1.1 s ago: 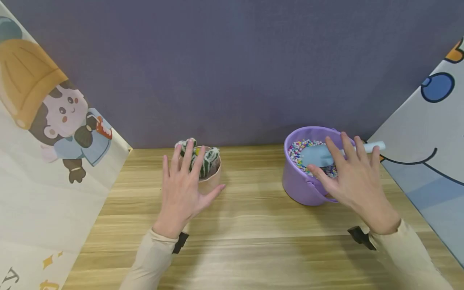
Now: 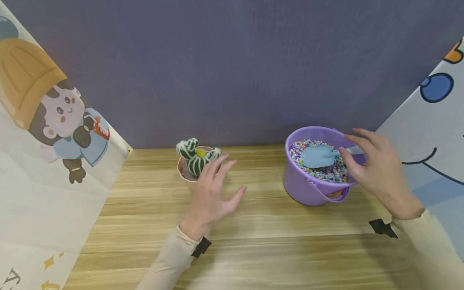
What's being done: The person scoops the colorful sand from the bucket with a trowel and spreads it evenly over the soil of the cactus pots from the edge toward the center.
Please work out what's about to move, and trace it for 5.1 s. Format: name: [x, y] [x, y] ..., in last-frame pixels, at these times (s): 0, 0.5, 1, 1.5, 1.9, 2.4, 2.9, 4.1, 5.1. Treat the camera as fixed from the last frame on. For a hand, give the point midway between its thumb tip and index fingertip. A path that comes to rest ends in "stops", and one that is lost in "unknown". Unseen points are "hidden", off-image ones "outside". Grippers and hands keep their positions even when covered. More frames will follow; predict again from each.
light blue toy trowel: [326, 155] [326, 155] [326, 155] [326, 155] [326, 155] [327, 156] [337, 153] [328, 154] [337, 152]
left hand: [242, 175] [254, 173] [264, 167] [280, 166] [296, 167] [302, 159] stops
right hand: [349, 145] [357, 147] [355, 149] [354, 153] [348, 156] [349, 156] [364, 154] [352, 157] [364, 154]

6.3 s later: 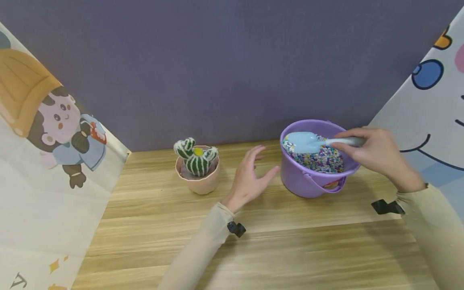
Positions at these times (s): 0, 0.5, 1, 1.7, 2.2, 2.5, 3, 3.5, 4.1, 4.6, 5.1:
light blue toy trowel: [312, 143] [303, 144] [290, 145] [275, 150] [262, 153] [254, 155] [244, 156] [240, 153] [232, 152] stops
left hand: [274, 157] [261, 161] [245, 163] [208, 167] [186, 167] [180, 166] [184, 168] stops
right hand: [339, 144] [328, 144] [314, 145] [297, 149] [282, 151] [274, 151] [263, 152] [257, 149] [247, 149] [244, 147] [243, 146]

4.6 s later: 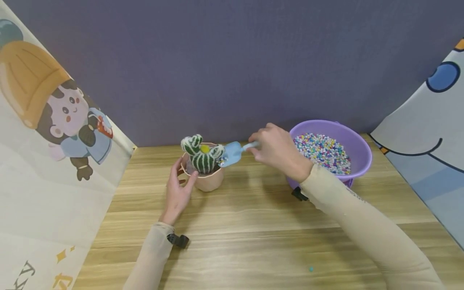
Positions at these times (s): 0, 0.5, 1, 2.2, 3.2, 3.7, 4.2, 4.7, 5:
light blue toy trowel: [237, 151] [237, 149] [237, 148] [241, 149] [265, 145] [278, 144] [293, 141] [311, 139] [316, 140]
left hand: [190, 165] [192, 167] [193, 169] [197, 165] [187, 162] [197, 166] [215, 167] [245, 170] [261, 173]
right hand: [251, 146] [250, 145] [251, 145] [258, 144] [286, 142] [301, 142] [318, 140] [337, 140] [343, 142]

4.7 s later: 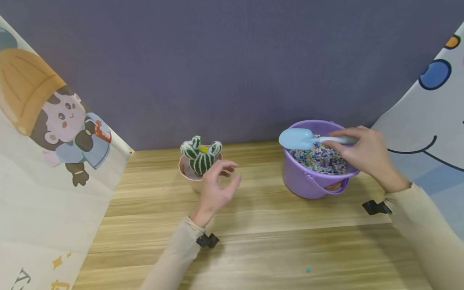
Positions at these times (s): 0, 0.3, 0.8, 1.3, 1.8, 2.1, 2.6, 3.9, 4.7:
light blue toy trowel: [305, 139] [310, 140] [314, 145] [320, 149] [341, 148] [324, 150] [322, 151] [328, 148] [327, 144]
left hand: [241, 171] [256, 173] [282, 172] [294, 158] stops
right hand: [331, 140] [337, 141] [340, 147] [346, 150] [367, 147] [350, 150] [345, 152] [355, 148] [357, 145]

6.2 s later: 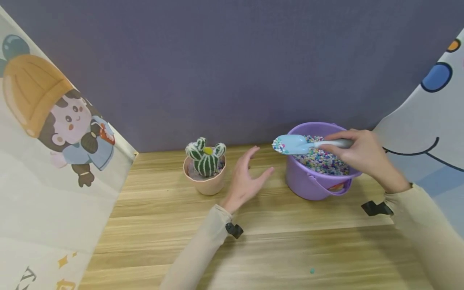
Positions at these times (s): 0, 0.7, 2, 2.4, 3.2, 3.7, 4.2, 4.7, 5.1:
light blue toy trowel: [301, 144] [284, 146] [256, 155] [251, 156] [243, 158] [240, 158] [238, 157] stops
left hand: [268, 158] [245, 165] [189, 173] [188, 174] [188, 173] [189, 173] [191, 172] [195, 177] [196, 178]
right hand: [326, 144] [308, 146] [277, 153] [272, 153] [262, 155] [256, 154] [252, 153] stops

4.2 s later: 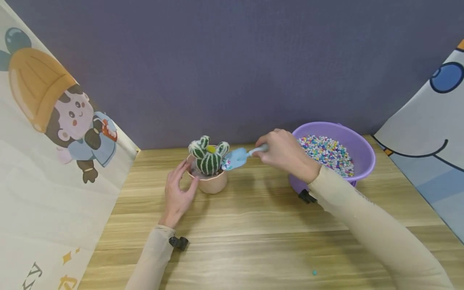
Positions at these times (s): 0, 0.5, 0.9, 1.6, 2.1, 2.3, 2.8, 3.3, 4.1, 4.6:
light blue toy trowel: [241, 156] [241, 155] [240, 155] [241, 154] [241, 154] [241, 153] [240, 154] [239, 155] [248, 152] [258, 151]
left hand: [194, 171] [197, 176] [198, 177] [199, 169] [200, 169] [200, 169] [202, 168] [202, 169] [200, 166] [196, 161]
right hand: [257, 152] [255, 150] [255, 149] [255, 148] [254, 148] [254, 147] [254, 148] [253, 149] [265, 148] [280, 146]

